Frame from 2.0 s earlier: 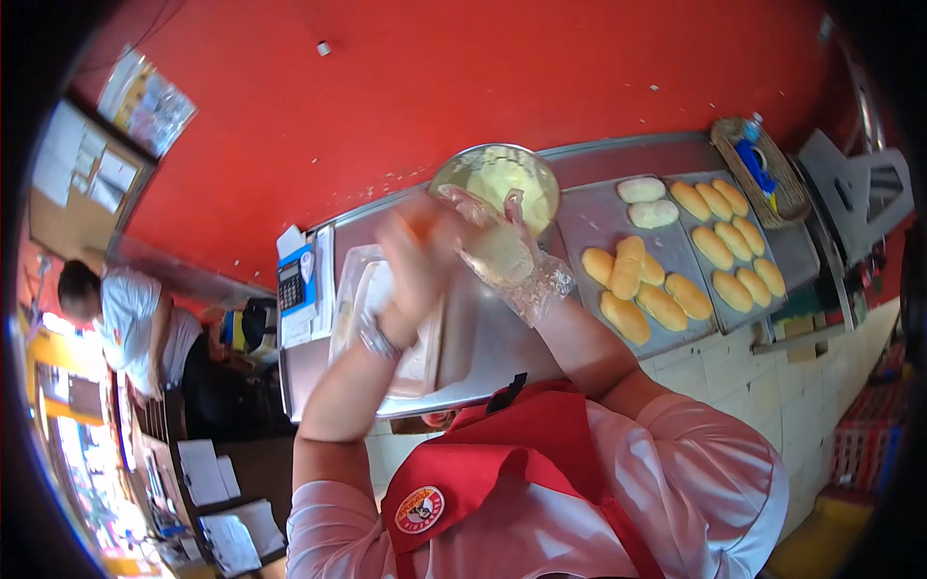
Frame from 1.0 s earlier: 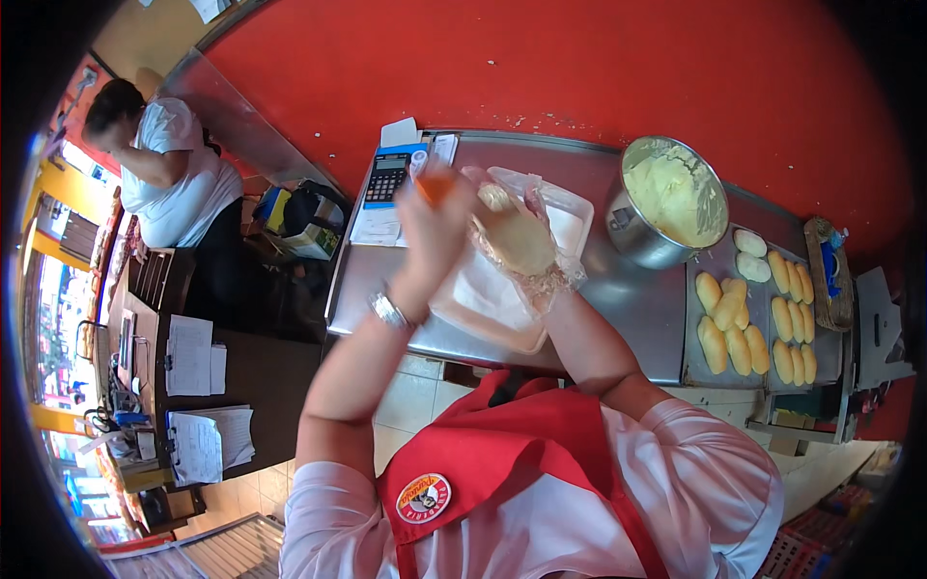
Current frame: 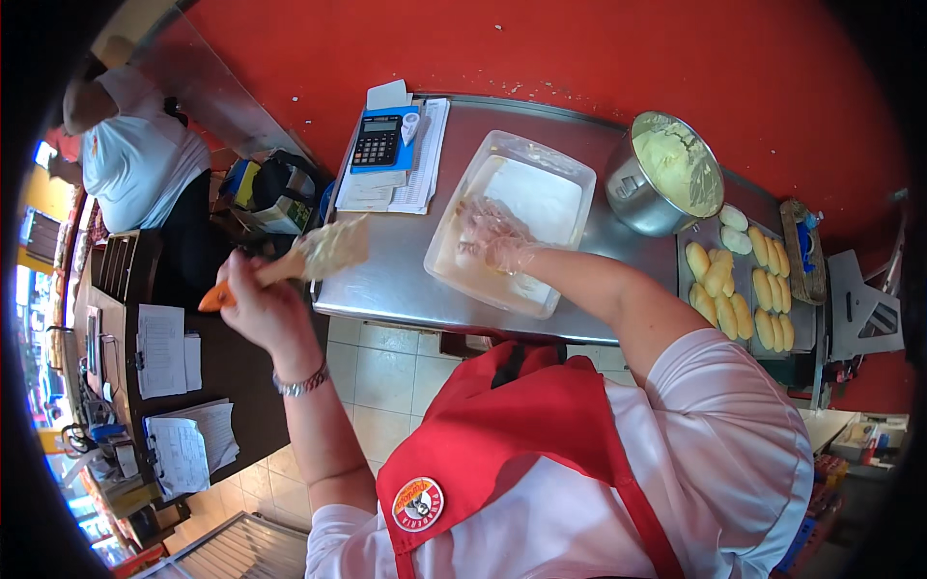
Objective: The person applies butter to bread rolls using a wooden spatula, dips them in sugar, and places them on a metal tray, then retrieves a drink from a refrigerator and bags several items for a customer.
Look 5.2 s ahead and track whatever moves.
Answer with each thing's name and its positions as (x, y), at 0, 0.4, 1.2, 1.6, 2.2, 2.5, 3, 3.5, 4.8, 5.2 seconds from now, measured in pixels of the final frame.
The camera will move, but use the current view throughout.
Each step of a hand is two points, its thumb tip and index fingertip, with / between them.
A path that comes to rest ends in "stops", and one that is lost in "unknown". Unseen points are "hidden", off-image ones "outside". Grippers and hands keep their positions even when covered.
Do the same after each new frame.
wooden spatula with orange handle: (290, 265) (257, 365) (283, 333) (383, 233) (463, 292) (497, 288) (511, 239) (690, 159) (686, 123) (626, 330)
oblong bread roll: (481, 232) (488, 236) (519, 230) (739, 269) (701, 207) (690, 202) (707, 210) stops
oblong bread roll: (717, 274) (717, 274) (717, 274) (717, 274) (717, 274) (717, 274) (717, 274) (718, 277) (726, 215) (593, 197)
left hand: (233, 258)/(243, 265) (207, 377)/(220, 381) (218, 337)/(236, 345) (307, 215)/(333, 223) (402, 286)/(421, 281) (454, 282)/(458, 274) (478, 219)/(480, 212) (704, 160)/(697, 149) (662, 54)/(663, 82) (641, 363)/(627, 375)
right hand: (462, 239)/(464, 205) (483, 232)/(491, 225) (542, 214)/(520, 216) (768, 275)/(736, 250) (725, 188)/(714, 192) (718, 180)/(705, 185) (732, 218)/(729, 230) (700, 268)/(708, 263) (751, 197)/(722, 156) (635, 160)/(585, 133)

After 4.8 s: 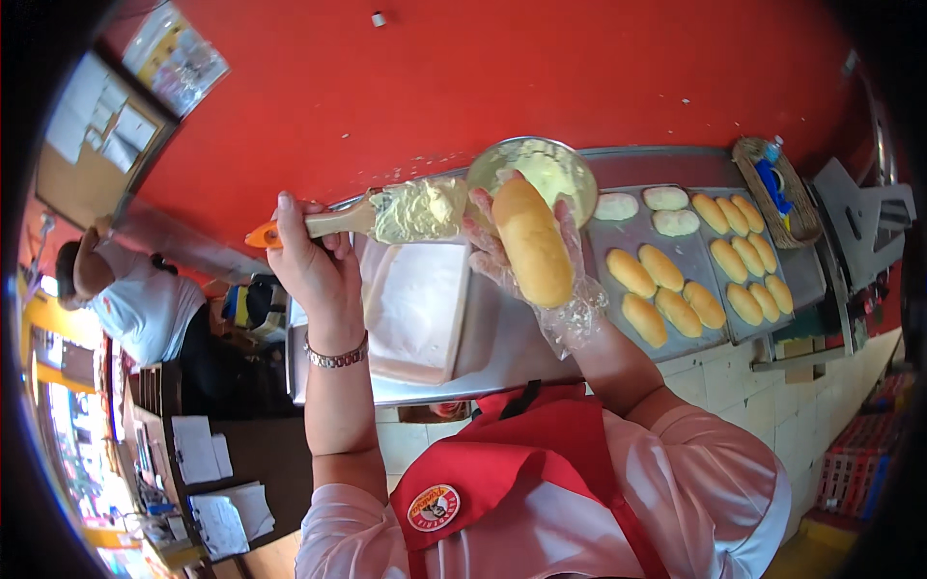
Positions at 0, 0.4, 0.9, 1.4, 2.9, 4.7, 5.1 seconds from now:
wooden spatula with orange handle: (359, 219) (373, 412) (333, 370) (365, 370) (276, 292) (408, 407) (339, 351)
oblong bread roll: (532, 242) (370, 298) (351, 311) (363, 302) (348, 337) (354, 327) (361, 313)
left hand: (282, 202)/(308, 212) (399, 436)/(385, 446) (352, 388)/(344, 395) (344, 358)/(340, 367) (259, 272)/(264, 288) (374, 380)/(377, 376) (331, 364)/(328, 374)
right hand: (570, 198)/(509, 176) (410, 240)/(351, 246) (378, 261)/(332, 264) (393, 257)/(341, 253) (370, 273)/(317, 299) (381, 270)/(329, 289) (388, 263)/(332, 272)

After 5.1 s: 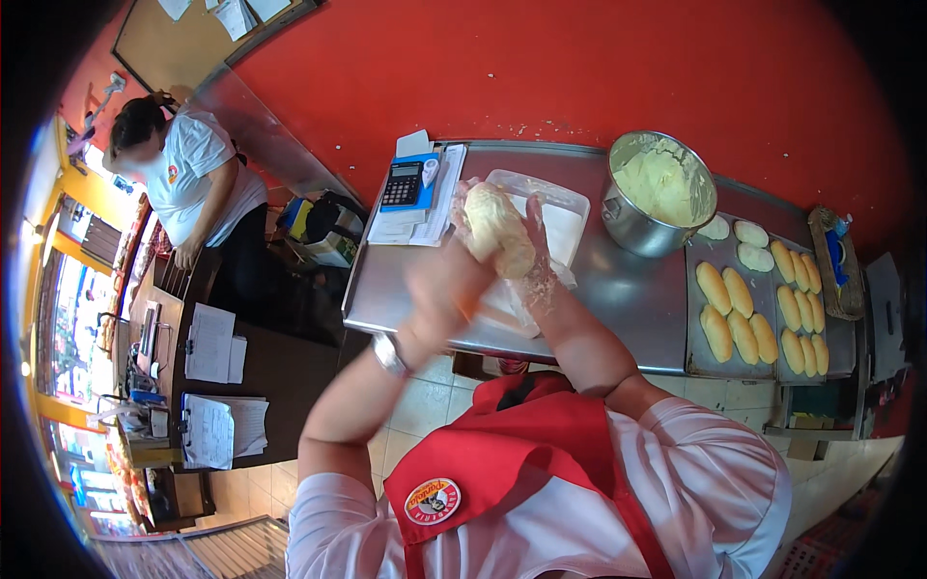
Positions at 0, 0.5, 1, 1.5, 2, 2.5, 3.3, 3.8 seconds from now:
wooden spatula with orange handle: (484, 253) (460, 249) (443, 233) (490, 299) (491, 259) (432, 183) (461, 232) (395, 190)
oblong bread roll: (498, 230) (500, 216) (491, 209) (492, 223) (487, 227) (494, 235) (491, 251) (476, 261)
left hand: (469, 266)/(460, 276) (432, 239)/(424, 257) (368, 207)/(393, 220) (476, 276)/(473, 281) (507, 250)/(494, 259) (439, 175)/(433, 189) (441, 202)/(441, 209) (392, 176)/(393, 180)
right hand: (538, 191)/(472, 183) (533, 185)/(473, 171) (522, 178)/(470, 164) (532, 175)/(464, 169) (525, 186)/(464, 185) (534, 187)/(468, 192) (511, 197)/(450, 210) (502, 205)/(445, 226)

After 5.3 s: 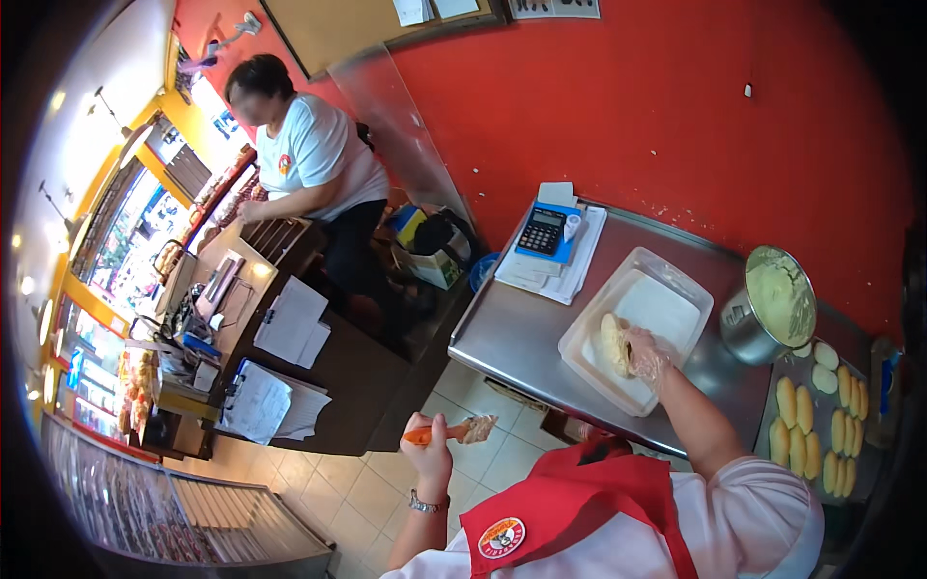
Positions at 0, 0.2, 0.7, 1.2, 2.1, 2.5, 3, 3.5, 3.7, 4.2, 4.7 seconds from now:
wooden spatula with orange handle: (455, 431) (458, 419) (538, 370) (645, 393) (687, 406) (697, 417) (704, 428) (711, 423) (700, 420) (703, 403) (711, 385)
oblong bread roll: (617, 345) (620, 328) (757, 384) (803, 369) stops
oblong bread roll: (804, 408) (804, 408) (804, 408) (804, 408) (804, 408) (804, 408) (804, 408) (804, 408) (804, 408) (808, 415) (823, 419)
left hand: (438, 416)/(437, 432) (440, 403)/(439, 422) (505, 345)/(505, 348) (634, 368)/(623, 367) (679, 390)/(671, 397) (685, 405)/(682, 413) (697, 415)/(688, 426) (701, 409)/(694, 421) (690, 402)/(687, 411) (704, 378)/(690, 387) (711, 360)/(699, 372)
right hand: (618, 328)/(609, 329) (630, 315)/(617, 315) (794, 392)/(770, 371) (814, 363)/(803, 351) (810, 386)/(808, 391) (807, 387)/(804, 380) (802, 392)/(801, 387) (798, 399)/(798, 392) (792, 396)/(793, 392) (808, 391)/(803, 389) (833, 399)/(826, 398)

